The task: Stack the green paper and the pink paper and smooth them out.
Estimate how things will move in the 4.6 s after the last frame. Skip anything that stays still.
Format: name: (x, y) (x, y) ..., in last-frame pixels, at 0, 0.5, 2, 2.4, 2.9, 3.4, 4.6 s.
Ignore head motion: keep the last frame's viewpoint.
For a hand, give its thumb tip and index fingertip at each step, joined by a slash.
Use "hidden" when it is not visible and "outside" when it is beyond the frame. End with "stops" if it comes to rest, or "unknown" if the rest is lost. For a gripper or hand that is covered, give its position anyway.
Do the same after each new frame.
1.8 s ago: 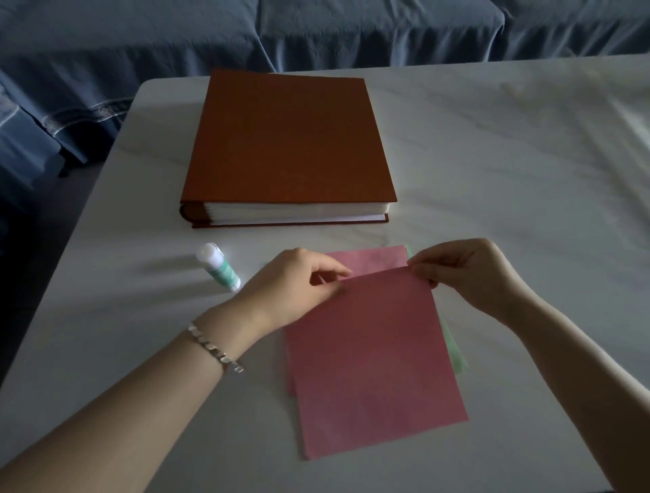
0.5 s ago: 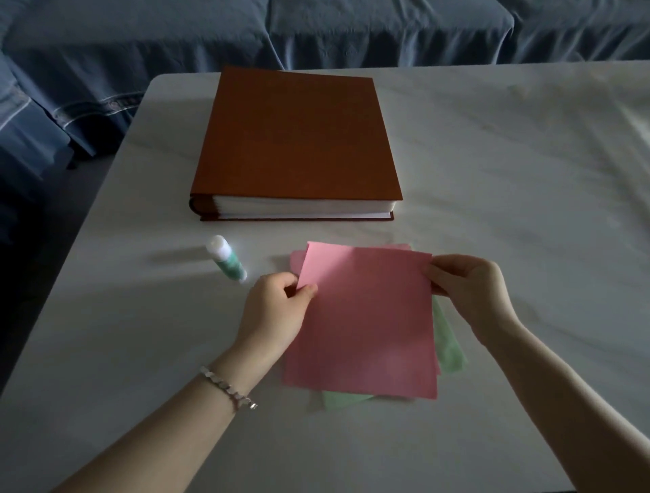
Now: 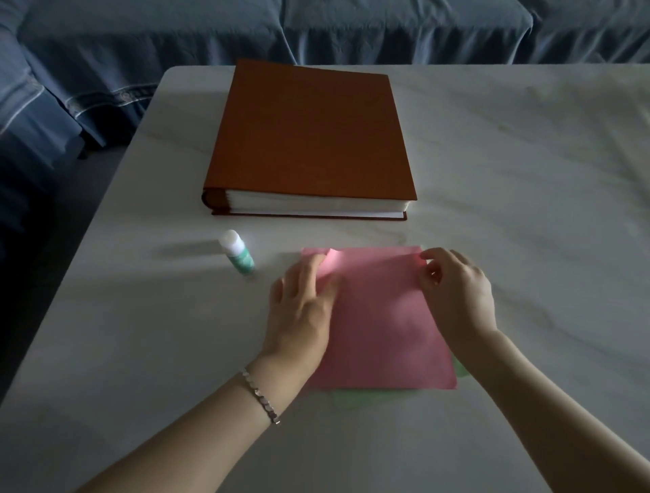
left hand: (317, 305)/(335, 274) (319, 298)/(327, 280) (329, 292)/(330, 243) (335, 290)/(335, 245) (317, 287)/(328, 271) (312, 286)/(328, 271) (378, 305)/(373, 269)
right hand: (427, 271)/(421, 254) (346, 297)/(344, 271) (382, 290)/(383, 262) (358, 327)/(351, 296) (363, 337)/(351, 302) (324, 397)/(301, 364) (411, 361)/(404, 323)

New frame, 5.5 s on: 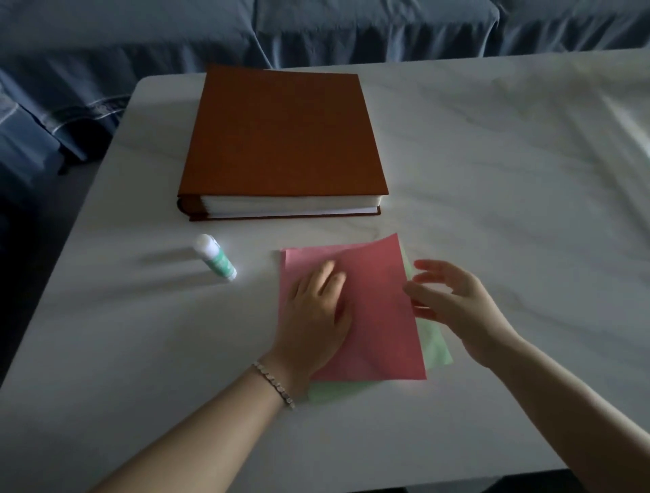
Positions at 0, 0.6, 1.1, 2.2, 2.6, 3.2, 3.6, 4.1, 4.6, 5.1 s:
pink paper sheet: (352, 310) (337, 309) (355, 285) (355, 310) (362, 311) (361, 309) (357, 309) (360, 310) (359, 311) (349, 319)
left hand: (348, 299)/(341, 279) (337, 276)/(336, 291) (306, 256)/(315, 251) (347, 294)/(331, 272) (356, 304)/(342, 271) (330, 295)/(315, 264) (310, 293)/(298, 265) (317, 296)/(300, 250) (372, 329)/(364, 297) (220, 288)/(191, 266)
right hand: (402, 282)/(406, 264) (379, 280)/(354, 282) (424, 248)/(419, 237) (366, 288)/(369, 260) (401, 280)/(402, 251) (401, 279)/(403, 249) (329, 313)/(331, 288) (411, 306)/(413, 285) (418, 306)/(422, 285) (371, 300)/(366, 285)

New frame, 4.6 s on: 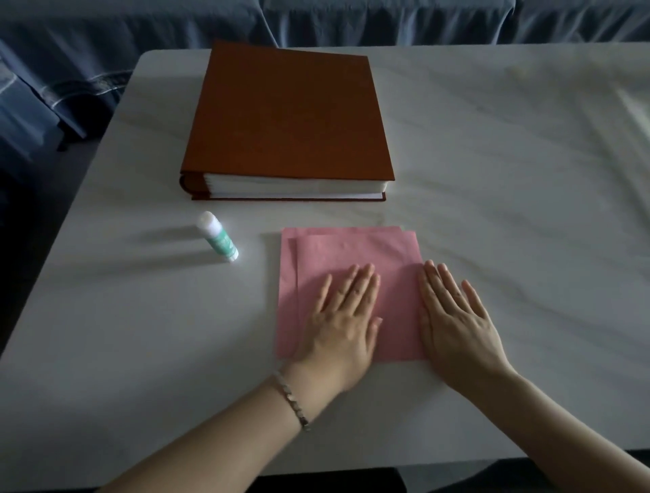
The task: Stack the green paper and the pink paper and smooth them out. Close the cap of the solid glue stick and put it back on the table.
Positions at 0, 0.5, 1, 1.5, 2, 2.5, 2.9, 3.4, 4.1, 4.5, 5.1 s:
green and white glue stick: (218, 238) (218, 238) (224, 234) (316, 265) (328, 248) (337, 231) (329, 246) (331, 244) (325, 248) (306, 251) (308, 253)
left hand: (373, 316)/(366, 285) (221, 270)/(193, 246) (242, 221)/(238, 241) (316, 247)/(337, 282) (314, 277)/(322, 267) (322, 255)/(316, 240) (304, 250)/(306, 293) (298, 240)/(305, 289) (301, 248)/(288, 258) (260, 220)/(280, 257) (272, 229)/(273, 263)
right hand: (421, 295)/(425, 275) (374, 287)/(369, 272) (325, 275)/(310, 259) (341, 233)/(303, 228) (360, 227)/(327, 224) (376, 216)/(340, 208) (361, 231)/(337, 209) (365, 228)/(340, 209) (361, 241)/(333, 226) (335, 248)/(317, 233) (342, 252)/(321, 239)

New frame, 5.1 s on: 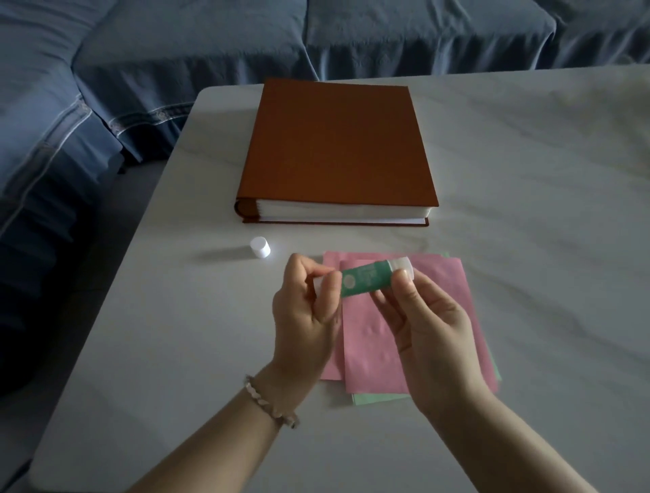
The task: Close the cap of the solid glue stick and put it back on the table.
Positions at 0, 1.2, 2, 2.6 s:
green and white glue stick: (366, 278) (401, 296) (414, 282) (286, 226)
white glue stick cap: (260, 247) (344, 264) (379, 262) (270, 216)
left hand: (333, 254)/(330, 285) (354, 255)/(354, 264) (400, 247)/(373, 278) (295, 215)/(276, 217)
right hand: (402, 278)/(377, 264) (363, 306)/(370, 289) (376, 300)/(388, 294) (354, 281)/(351, 253)

